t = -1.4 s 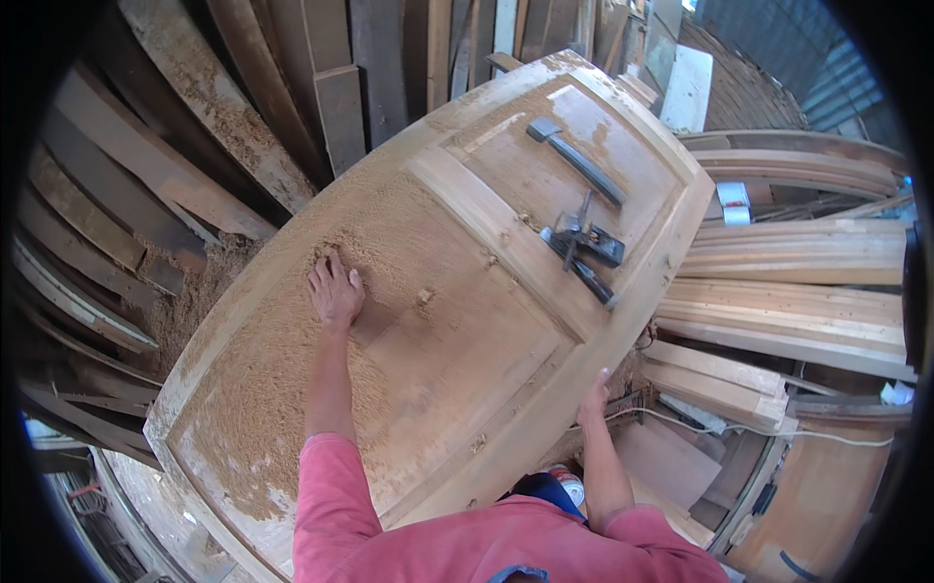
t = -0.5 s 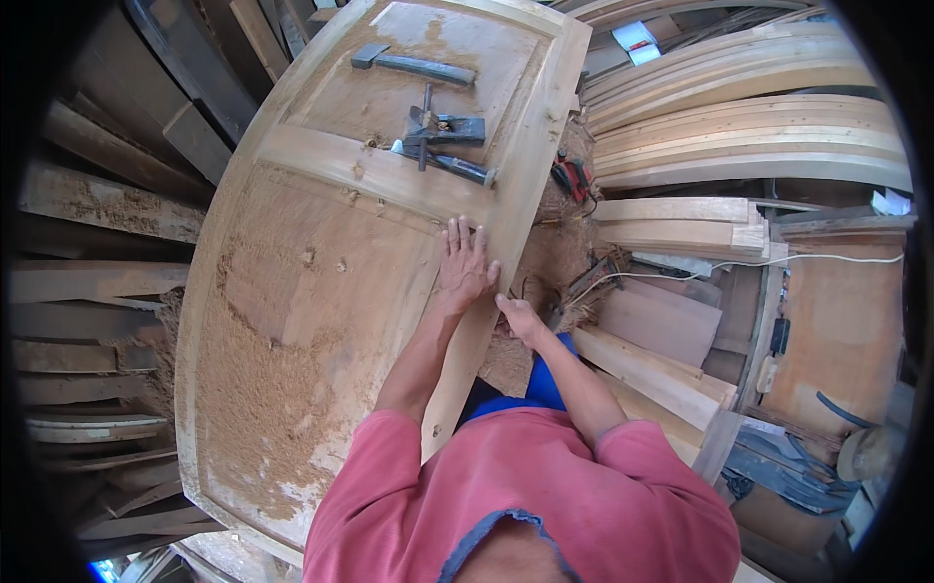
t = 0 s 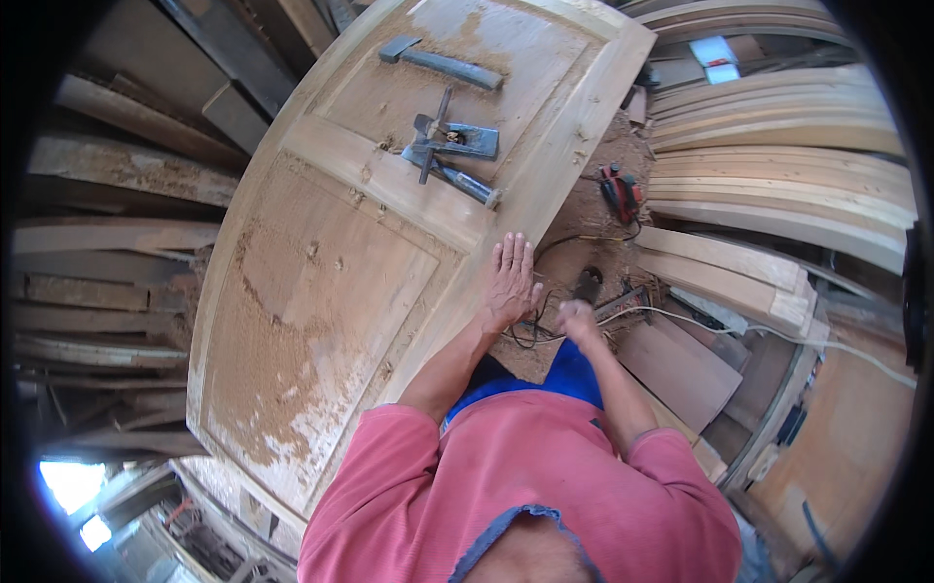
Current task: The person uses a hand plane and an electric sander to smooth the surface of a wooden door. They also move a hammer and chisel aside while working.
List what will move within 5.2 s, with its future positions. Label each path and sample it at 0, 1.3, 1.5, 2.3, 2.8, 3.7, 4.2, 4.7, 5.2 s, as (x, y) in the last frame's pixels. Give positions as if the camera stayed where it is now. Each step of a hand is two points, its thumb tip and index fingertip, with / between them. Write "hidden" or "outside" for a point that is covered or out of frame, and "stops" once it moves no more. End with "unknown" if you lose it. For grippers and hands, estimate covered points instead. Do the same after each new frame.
steel chisel with dark handle: (452, 175) (537, 274) (550, 281) (510, 312) (508, 179) (508, 178) (486, 218) (502, 191) (501, 160)
left hand: (536, 282)/(524, 241) (545, 279)/(537, 241) (566, 281)/(558, 267) (520, 300)/(510, 284) (509, 168)/(501, 173) (517, 175)/(506, 173) (507, 200)/(495, 194) (514, 188)/(500, 185) (516, 164)/(505, 160)
right hand: (558, 306)/(558, 311) (532, 292)/(539, 257) (507, 254)/(506, 232) (487, 272)/(488, 261) (499, 257)/(496, 246) (491, 252)/(489, 238) (474, 269)/(472, 253) (485, 254)/(480, 238) (487, 233)/(493, 227)

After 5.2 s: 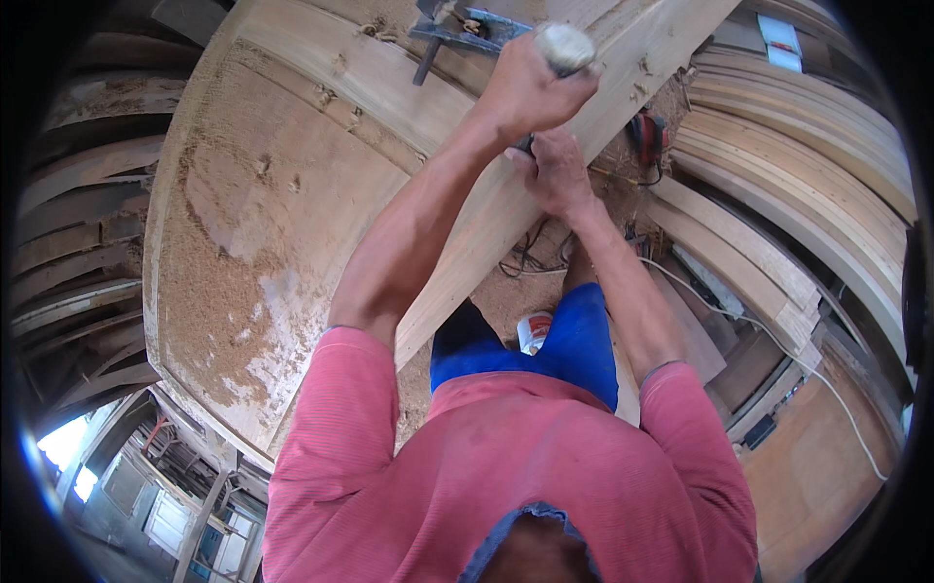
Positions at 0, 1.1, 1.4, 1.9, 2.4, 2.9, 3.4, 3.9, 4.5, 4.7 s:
steel chisel with dark handle: (558, 70) (541, 110) (674, 137) (658, 225) (620, 36) (569, 29) (559, 25) stops
left hand: (593, 85)/(575, 73) (587, 110)/(571, 103) (692, 168)/(700, 148) (543, 228)/(524, 174) (462, 233)/(412, 219) (448, 242)/(402, 233) (439, 238)/(392, 230) (441, 238)/(394, 232) (653, 113)/(637, 66) (654, 91)/(636, 40)
right hand: (514, 159)/(524, 153) (504, 184)/(514, 174) (607, 124)/(605, 115) (658, 210)/(646, 191) (610, 51)/(619, 22) (570, 47)/(561, 14) (650, 116)/(642, 103) (690, 210)/(686, 203) (690, 194)/(685, 197) (690, 201)/(686, 207)

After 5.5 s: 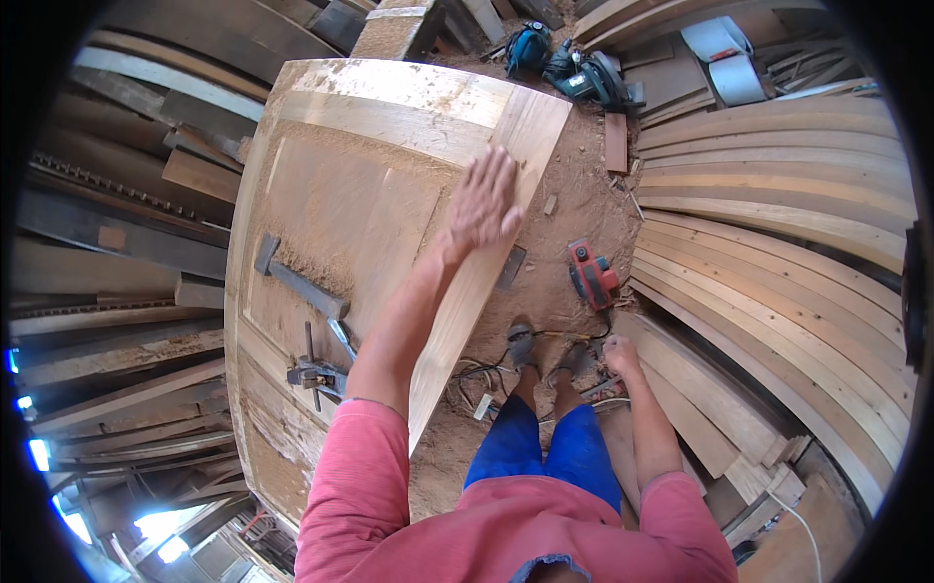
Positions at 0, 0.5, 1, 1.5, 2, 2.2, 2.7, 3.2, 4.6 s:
red electric planer: (593, 275) (593, 275) (589, 268) (579, 278) (590, 278) (614, 237) (597, 76) (504, 63) (568, 53)
left hand: (524, 204)/(508, 155) (443, 90)/(412, 71) (435, 80)/(414, 66) (435, 89)/(421, 72) (454, 100)/(435, 80) (459, 105)/(436, 85) (545, 142)/(520, 102) (408, 223)/(374, 233) (658, 376)/(650, 383)
right hand: (607, 345)/(606, 347) (609, 333)/(611, 333) (591, 307)/(605, 293) (580, 296)/(581, 297) (602, 289)/(607, 285) (624, 257)/(631, 245) (630, 96)/(627, 92) (543, 66)/(557, 89) (548, 11)/(565, 42)

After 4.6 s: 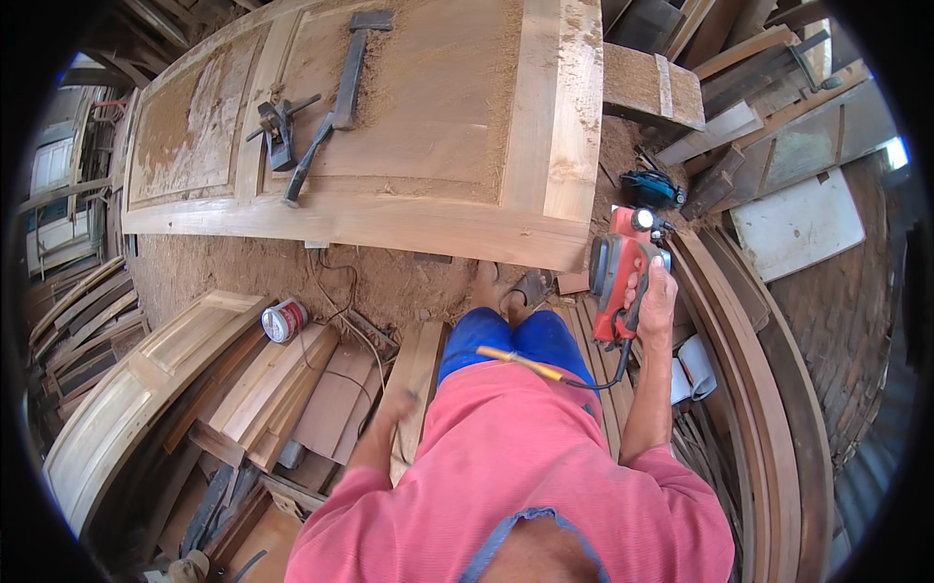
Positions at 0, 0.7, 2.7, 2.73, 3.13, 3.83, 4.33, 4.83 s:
red electric planer: (625, 273) (611, 247) (572, 244) (572, 242) (564, 217) (662, 220) (635, 309) (624, 263)
left hand: (408, 387)/(400, 382) (374, 356)/(375, 355) (417, 330)/(411, 323) (419, 331)/(413, 323) (426, 339)/(419, 334) (550, 243)/(553, 202) (534, 158)/(526, 120) (474, 241)/(475, 205)
right hand: (660, 256)/(637, 266) (647, 244)/(628, 251) (574, 253)/(570, 269) (575, 251)/(571, 267) (569, 219)/(564, 236) (694, 222)/(671, 221) (652, 302)/(634, 313) (631, 270)/(617, 278)

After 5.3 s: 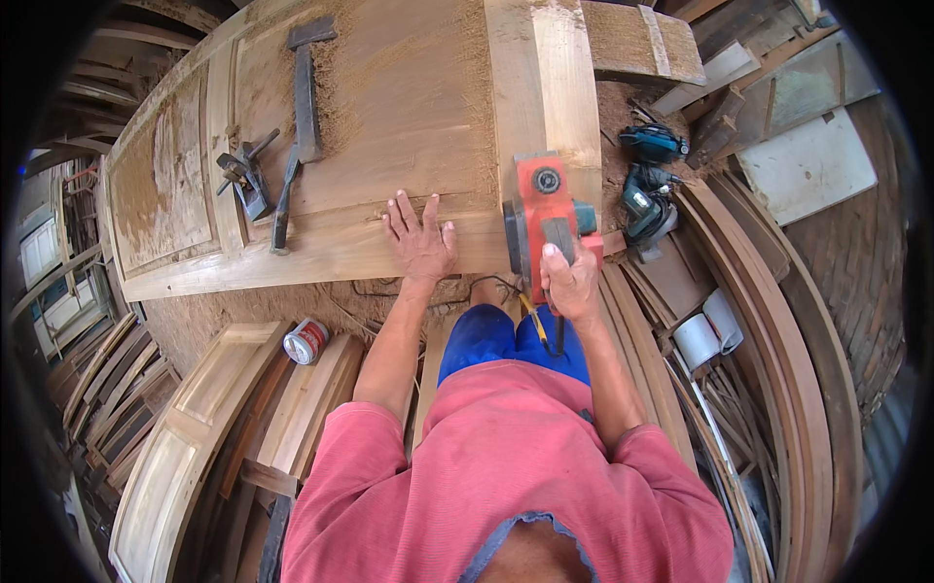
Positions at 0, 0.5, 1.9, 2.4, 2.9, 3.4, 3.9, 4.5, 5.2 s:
red electric planer: (549, 224) (591, 115) (546, 224) (523, 133) (659, 220) (638, 311) (629, 260) (590, 199) (586, 194)
left hand: (447, 225)/(432, 194) (445, 225)/(431, 194) (409, 151)/(389, 122) (414, 152)/(395, 122) (409, 151)/(388, 122) (564, 207)/(574, 159) (535, 117)/(522, 73) (536, 77)/(524, 32) (539, 67)/(540, 23)
right hand: (545, 248)/(546, 260) (640, 106)/(610, 110) (550, 247)/(543, 264) (539, 124)/(529, 145) (718, 243)/(686, 224) (659, 307)/(643, 310) (625, 253)/(615, 262) (579, 196)/(580, 200) (569, 201)/(568, 200)

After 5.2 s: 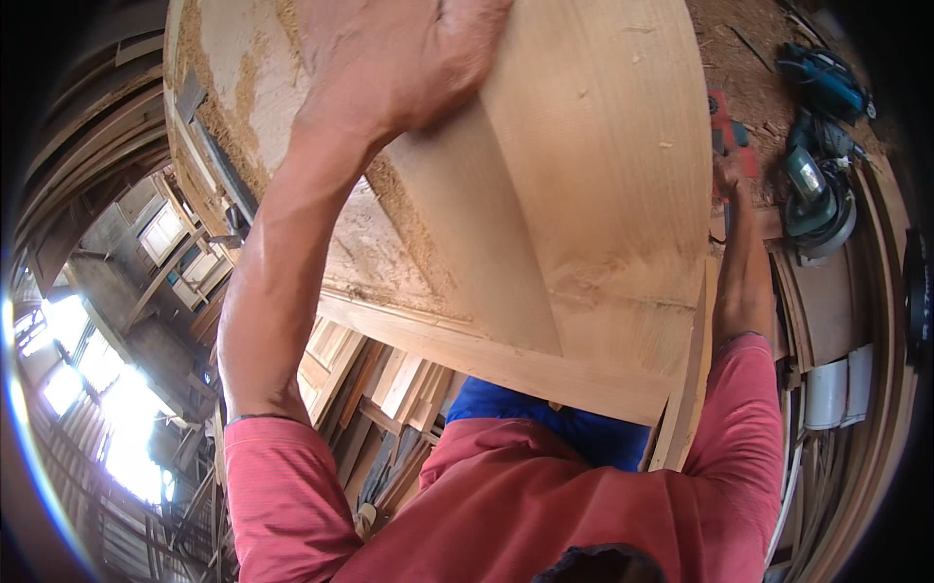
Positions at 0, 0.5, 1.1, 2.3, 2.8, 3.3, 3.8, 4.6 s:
red electric planer: (728, 143) (716, 133) (740, 197) stops
hand plane with crossbar handle: (241, 258) (241, 258) (241, 258) (220, 238) (561, 349) (578, 307) (529, 127) (530, 324)
left hand: outside outside outside (206, 280)/(206, 282) (422, 442)/(424, 413) (414, 198)/(325, 108) (522, 43)/outside (550, 308)/(565, 281)
right hand: (703, 148)/(704, 143) (708, 155)/(715, 152) (752, 209)/(750, 195) (296, 368)/(289, 336) (462, 423)/(575, 430) (535, 402)/(546, 392) (457, 223)/(541, 163) (492, 364)/(553, 347)

